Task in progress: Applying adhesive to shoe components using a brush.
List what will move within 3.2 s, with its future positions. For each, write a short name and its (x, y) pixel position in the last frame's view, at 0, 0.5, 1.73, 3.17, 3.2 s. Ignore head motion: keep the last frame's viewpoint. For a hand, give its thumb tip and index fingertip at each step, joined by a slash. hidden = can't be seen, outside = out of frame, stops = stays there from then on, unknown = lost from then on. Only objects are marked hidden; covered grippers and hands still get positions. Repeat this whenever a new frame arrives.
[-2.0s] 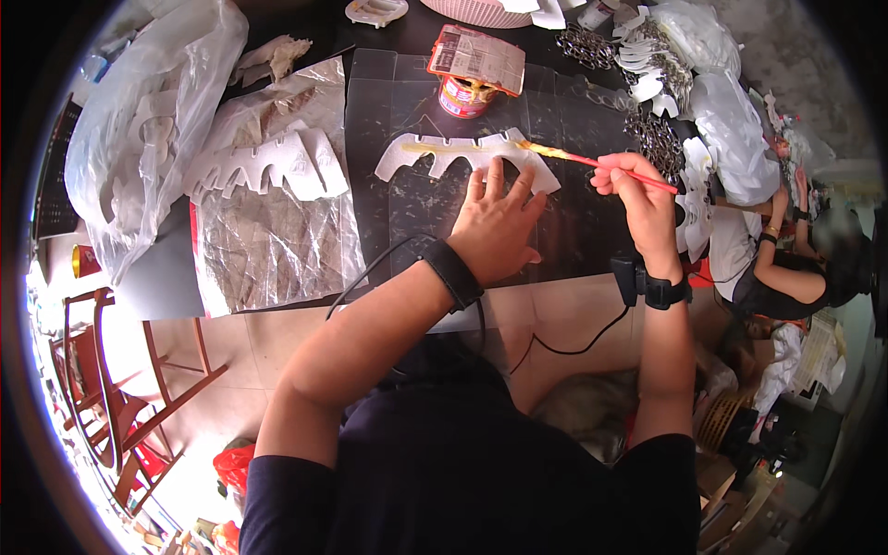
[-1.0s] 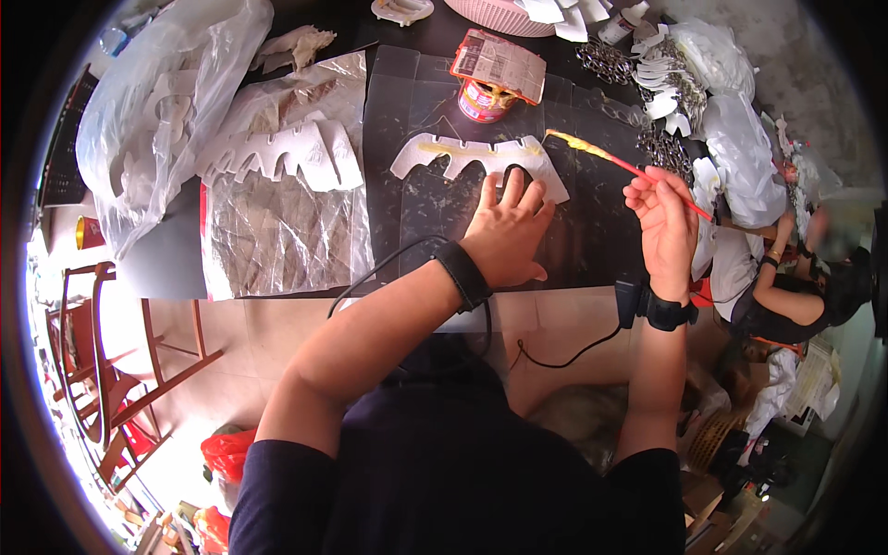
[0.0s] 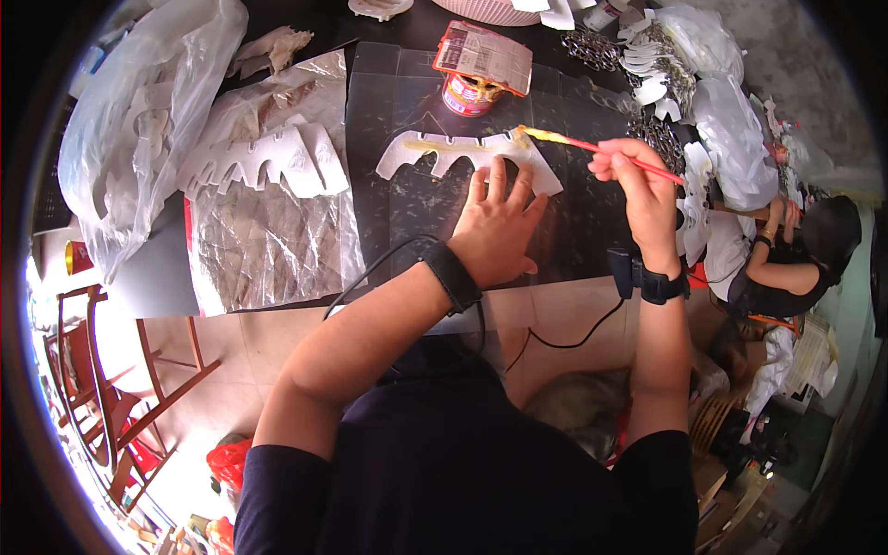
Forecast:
red-handled glue brush: (599, 150) (604, 156) (591, 162) (578, 145) (576, 147)

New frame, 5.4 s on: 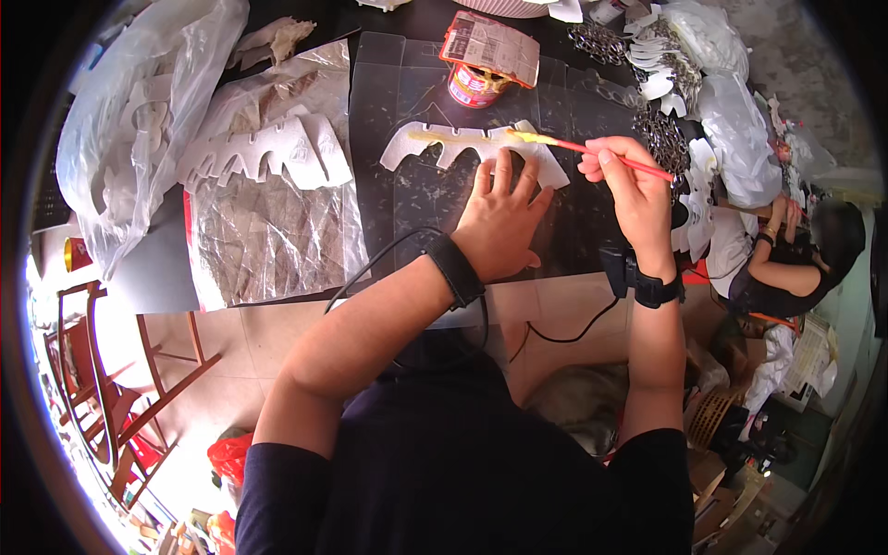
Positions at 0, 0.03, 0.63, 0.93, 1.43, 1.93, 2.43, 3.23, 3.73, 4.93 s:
red-handled glue brush: (591, 151) (591, 152) (589, 149) (588, 148) (585, 146) (607, 120) (589, 87) (591, 94) (580, 97) (593, 142)

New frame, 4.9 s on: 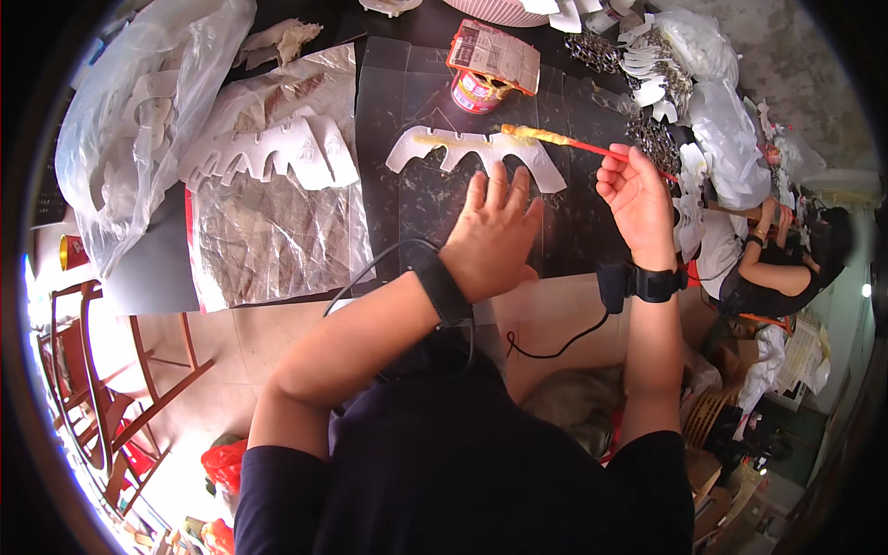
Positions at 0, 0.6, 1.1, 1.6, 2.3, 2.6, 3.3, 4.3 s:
red-handled glue brush: (590, 148) (575, 157) (578, 162) (590, 164) (593, 156) (602, 157) (582, 158) (571, 159)
left hand: (526, 272)/(536, 201) (509, 265)/(519, 195) (508, 265)/(519, 196) unknown
right hand: (639, 152)/(614, 148) (601, 161)/(584, 155) (594, 164)/(580, 160) (603, 163)/(590, 159) (605, 157)/(591, 153) (614, 156)/(599, 152) (595, 158)/(580, 156) (583, 153)/(566, 153)

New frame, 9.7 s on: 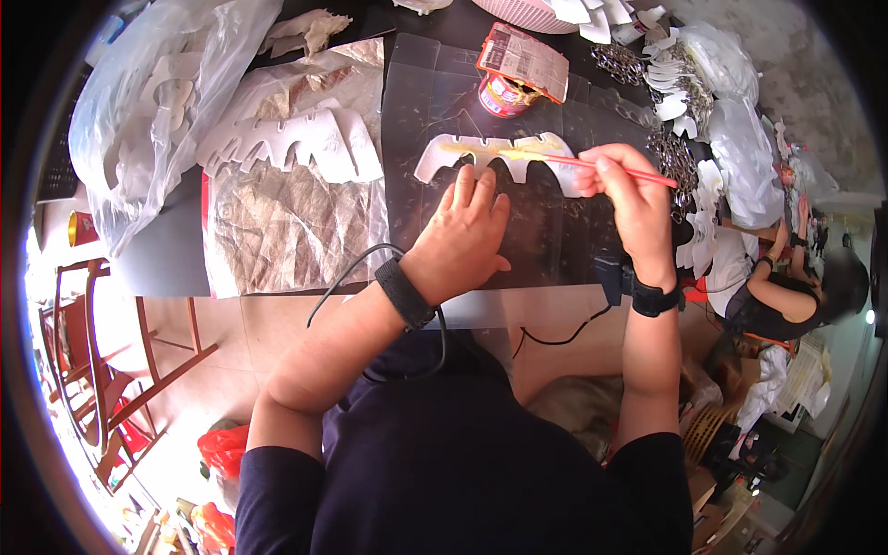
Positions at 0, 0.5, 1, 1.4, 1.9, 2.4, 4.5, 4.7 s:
red-handled glue brush: (591, 165) (581, 160) (584, 172) (572, 175) (583, 175) (585, 176) (631, 99) (627, 109)
left hand: (502, 260)/(504, 195) (518, 237)/(507, 198) (502, 269)/(502, 217) (500, 274)/(503, 214) (495, 275)/(501, 216) (493, 277)/(499, 217) unknown
right hand: (602, 157)/(584, 160) (605, 158)/(585, 155) (596, 170)/(579, 169) (584, 168)/(567, 170) (594, 170)/(578, 171) (595, 174)/(579, 176) (663, 89)/(636, 94) (666, 95)/(636, 99)

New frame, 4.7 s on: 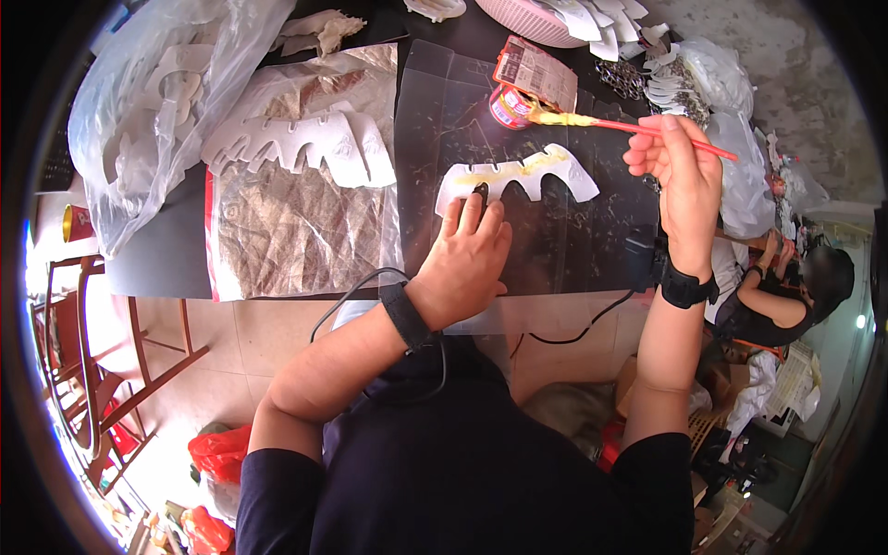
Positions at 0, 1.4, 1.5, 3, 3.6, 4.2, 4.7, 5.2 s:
red-handled glue brush: (634, 128) (627, 137) (614, 152) (552, 196) (555, 191) (567, 187) (561, 197) (556, 201)
right hand: (672, 116)/(643, 119) (688, 165)/(659, 147) (671, 168)/(641, 154) (570, 194)/(553, 192) (571, 187)/(555, 187) (582, 185)/(566, 184) (573, 199)/(562, 193) (568, 208)/(561, 199)

